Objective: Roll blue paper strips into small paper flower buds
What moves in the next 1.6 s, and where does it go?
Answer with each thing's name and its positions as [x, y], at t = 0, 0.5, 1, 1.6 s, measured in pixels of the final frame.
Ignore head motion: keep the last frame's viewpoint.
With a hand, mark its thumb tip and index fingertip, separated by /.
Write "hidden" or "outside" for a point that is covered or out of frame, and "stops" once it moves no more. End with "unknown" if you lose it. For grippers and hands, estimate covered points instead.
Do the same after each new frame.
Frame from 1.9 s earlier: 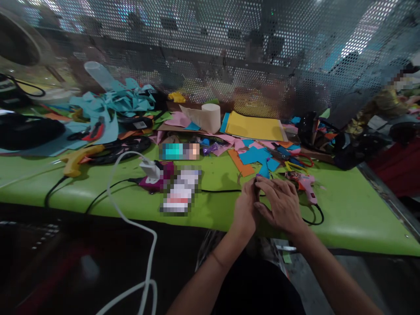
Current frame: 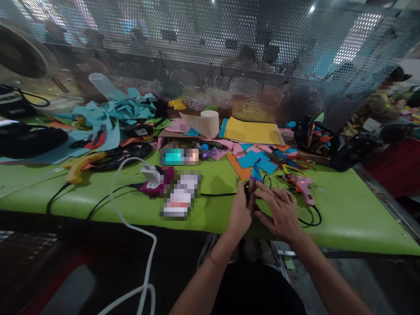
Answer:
right hand: [257, 210]/[255, 195] [257, 210]/[255, 195] [266, 200]/[266, 189] [256, 190]/[258, 186]

